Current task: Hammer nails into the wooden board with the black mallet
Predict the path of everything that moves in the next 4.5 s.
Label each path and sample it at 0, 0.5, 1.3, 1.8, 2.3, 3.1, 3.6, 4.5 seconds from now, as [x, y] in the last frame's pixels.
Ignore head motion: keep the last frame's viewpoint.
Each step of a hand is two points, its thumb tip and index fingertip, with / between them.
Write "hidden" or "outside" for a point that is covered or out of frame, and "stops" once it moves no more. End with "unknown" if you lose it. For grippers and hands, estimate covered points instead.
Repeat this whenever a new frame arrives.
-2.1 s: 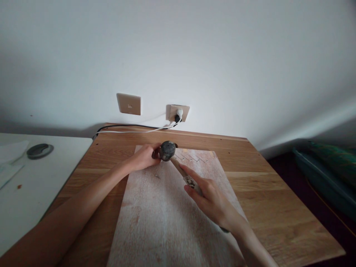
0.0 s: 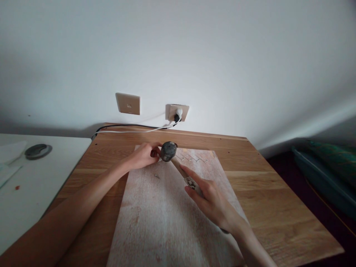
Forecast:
black mallet with wooden handle: [180, 168] [180, 169] [188, 184] [188, 185] [188, 185] [188, 185] [182, 179] [171, 168]
small metal nail: [157, 177] [157, 177] [157, 177] [151, 158] [154, 159] [153, 159] [154, 158] hidden
left hand: [156, 157]/[164, 153] [155, 157]/[165, 151] [152, 180]/[154, 177] [147, 158]/[149, 160] [150, 158]/[153, 162] [151, 157]/[154, 160] [151, 159]/[158, 156] [149, 158]/[159, 153]
right hand: [188, 187]/[180, 166] [188, 187]/[181, 165] [198, 208]/[190, 182] stops

